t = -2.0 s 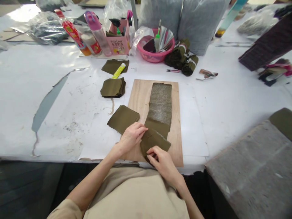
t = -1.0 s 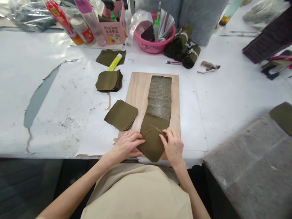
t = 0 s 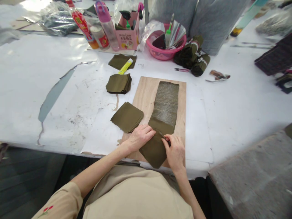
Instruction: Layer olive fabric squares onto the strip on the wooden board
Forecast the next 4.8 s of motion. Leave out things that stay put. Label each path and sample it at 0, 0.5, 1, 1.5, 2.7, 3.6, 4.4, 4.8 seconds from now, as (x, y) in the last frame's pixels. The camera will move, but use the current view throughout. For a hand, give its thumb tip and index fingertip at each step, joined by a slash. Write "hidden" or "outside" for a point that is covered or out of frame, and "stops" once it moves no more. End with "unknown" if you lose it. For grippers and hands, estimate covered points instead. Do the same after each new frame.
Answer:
left hand: (153, 135)/(154, 133) (153, 136)/(158, 131) (153, 136)/(157, 132) (153, 136)/(157, 132) (154, 139)/(159, 135) (157, 141)/(164, 138) (160, 143)/(167, 141) (160, 144)/(168, 143)
right hand: (164, 138)/(164, 138) (164, 140)/(162, 137) (165, 141)/(161, 136) (165, 142)/(160, 135) (167, 143)/(163, 138) (172, 147)/(168, 142) (174, 150)/(169, 144) (175, 150)/(172, 146)

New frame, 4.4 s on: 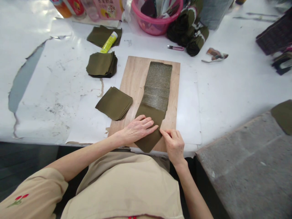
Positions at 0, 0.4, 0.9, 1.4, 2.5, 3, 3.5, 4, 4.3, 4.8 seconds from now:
olive fabric square: (148, 139) (148, 140) (149, 140) (148, 141) (143, 134) (140, 136) (138, 133) (98, 96) (96, 94) (91, 91)
left hand: (150, 129)/(158, 126) (151, 129)/(159, 128) (151, 131)/(160, 129) (152, 131)/(161, 131) (138, 121)/(140, 118) (139, 121)/(140, 120) (142, 121)/(142, 122) (101, 97)/(105, 95) (101, 97)/(103, 94) (99, 95)/(102, 92)
right hand: (165, 135)/(160, 129) (165, 135)/(162, 131) (166, 136)/(162, 132) (169, 140)/(164, 133) (164, 133)/(162, 128) (153, 125)/(155, 128) (156, 123)/(155, 125) (157, 123)/(158, 120) stops

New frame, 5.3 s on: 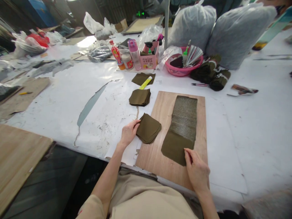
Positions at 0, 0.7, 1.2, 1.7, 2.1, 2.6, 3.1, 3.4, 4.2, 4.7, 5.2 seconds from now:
olive fabric square: (176, 148) (176, 148) (176, 148) (177, 148) (183, 158) (177, 163) (176, 163) stops
left hand: (138, 124)/(140, 121) (141, 125)/(141, 118) (147, 130)/(148, 122) (163, 138)/(169, 131) (177, 142)/(179, 139) (172, 147)/(176, 145) (172, 146)/(176, 142) (173, 146)/(177, 143) (174, 148)/(176, 146) stops
right hand: (187, 154)/(185, 150) (187, 153)/(185, 150) (184, 140)/(183, 137) (183, 144)/(181, 145) (186, 153)/(191, 144) (189, 161)/(190, 158) (186, 154)/(184, 155) (186, 155)/(183, 154) (185, 156)/(181, 152) stops

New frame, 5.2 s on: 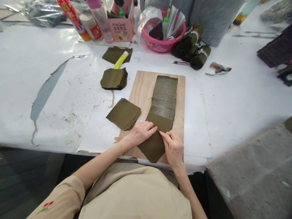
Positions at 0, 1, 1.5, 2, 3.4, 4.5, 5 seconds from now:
left hand: (153, 130)/(155, 128) (150, 133)/(156, 128) (149, 133)/(156, 128) (149, 133)/(155, 128) (148, 130)/(153, 125) (151, 135)/(157, 130) (152, 136)/(158, 131)

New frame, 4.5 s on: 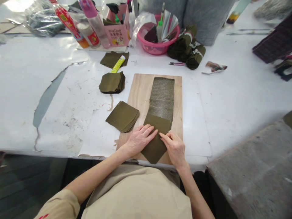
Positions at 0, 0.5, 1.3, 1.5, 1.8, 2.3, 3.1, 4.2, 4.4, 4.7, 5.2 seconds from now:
left hand: (150, 137)/(156, 131) (151, 137)/(157, 132) (155, 139)/(162, 136) (155, 140)/(163, 136) (156, 139)/(161, 135) (156, 139)/(161, 135) (157, 140)/(163, 137) (157, 142)/(166, 140) (157, 143)/(166, 141) stops
right hand: (163, 138)/(160, 134) (166, 139)/(162, 135) (170, 144)/(166, 139) (171, 144)/(166, 139) (170, 144)/(167, 139) (166, 142)/(165, 137) (168, 144)/(165, 138) (172, 147)/(168, 142) (173, 148)/(168, 143) (174, 150)/(169, 143) (177, 152)/(172, 145)

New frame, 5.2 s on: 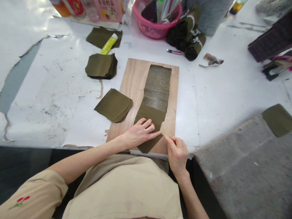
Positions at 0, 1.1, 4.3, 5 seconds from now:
olive fabric square: (148, 142) (145, 135) hidden (106, 101)
small white notebook: hidden hidden (163, 43) (146, 128)
left hand: (150, 134)/(161, 132) (140, 124)/(139, 124) unknown
right hand: (169, 142)/(164, 135) (154, 127)/(157, 129) (174, 49)/(174, 65) (146, 148)/(147, 136)

